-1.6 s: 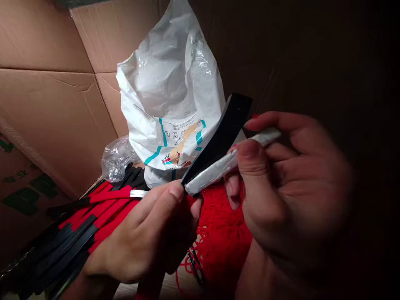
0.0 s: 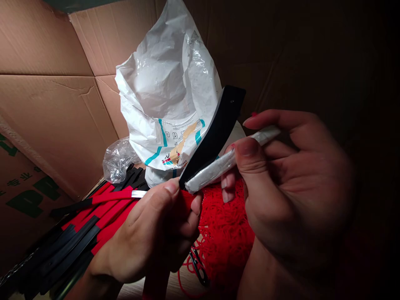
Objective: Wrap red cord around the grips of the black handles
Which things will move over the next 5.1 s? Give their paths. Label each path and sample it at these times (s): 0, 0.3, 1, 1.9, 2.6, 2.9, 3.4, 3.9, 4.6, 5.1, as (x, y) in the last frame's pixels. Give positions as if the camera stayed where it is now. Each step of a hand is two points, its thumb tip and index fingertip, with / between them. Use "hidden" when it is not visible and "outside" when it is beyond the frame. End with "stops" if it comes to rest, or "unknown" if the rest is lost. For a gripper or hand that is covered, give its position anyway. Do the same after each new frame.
black handle with red-wrapped grip: (175, 218) (174, 219) (172, 219) (171, 217) (171, 223) (171, 220) (167, 220) (162, 222) (151, 206) (143, 189)
white tape-wrapped tool: (231, 159) (229, 158) (230, 160) (225, 156) (224, 162) (218, 161) (221, 161) (223, 155) (240, 143) (185, 207)
left hand: (180, 180)/(192, 219) (173, 179)/(191, 215) (177, 177)/(187, 222) (176, 173)/(189, 221) (180, 176)/(188, 218) (180, 173)/(192, 214) (174, 170)/(190, 210) (170, 167)/(182, 207) (150, 151)/(163, 166) (124, 139)/(123, 146)
right hand: (236, 143)/(251, 127) (228, 143)/(245, 129) (232, 146)/(250, 128) (230, 142)/(246, 130) (229, 144)/(242, 134) (222, 142)/(231, 130) (227, 142)/(240, 137) (232, 136)/(244, 133) (243, 131)/(258, 121) (162, 227)/(170, 221)

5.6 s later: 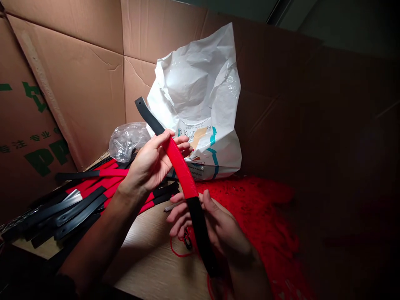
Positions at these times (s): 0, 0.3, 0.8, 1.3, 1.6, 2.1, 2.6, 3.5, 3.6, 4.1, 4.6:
black handle with red-wrapped grip: (181, 168) (165, 169) (166, 176) (171, 180) (174, 181) (189, 171) (175, 208) (118, 200) (117, 200) hidden hidden
right hand: (204, 185)/(175, 200) (172, 202)/(166, 203) (179, 203)/(182, 194) (187, 202)/(192, 189) (188, 203)/(190, 190) (193, 202)/(199, 191) (155, 264)/(151, 247) (109, 167)/(112, 170) (111, 170)/(114, 173) (239, 260)/(234, 251) (274, 275)/(269, 257)

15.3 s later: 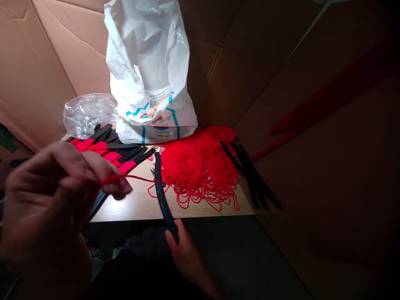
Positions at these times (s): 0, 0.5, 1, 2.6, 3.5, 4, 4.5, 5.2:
single bare black handle: (161, 197) (154, 170) stops
tangled red cord: (197, 167) (197, 166) (197, 166) (203, 165) (203, 165) (202, 167) (204, 164) (205, 167)
left hand: (91, 173)/(90, 180) (180, 276)/(171, 280) (207, 271)/(211, 263) (202, 167)/(199, 166) (199, 177)/(211, 162) (206, 165)/(205, 157) (213, 158)/(211, 154) (191, 163)/(193, 149)
right hand: (168, 230)/(166, 227) (145, 205)/(151, 211) (239, 206)/(218, 203) (238, 222)/(239, 225) (240, 194)/(241, 214) outside unknown

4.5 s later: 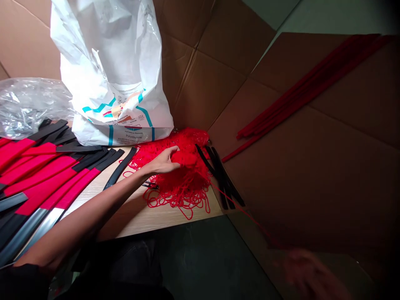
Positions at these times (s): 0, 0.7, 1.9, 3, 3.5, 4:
left hand: (185, 161)/(183, 156) (163, 167)/(166, 152) (165, 188)/(165, 181) (179, 194)/(179, 180) (169, 178)/(169, 168) (180, 194)/(179, 186)

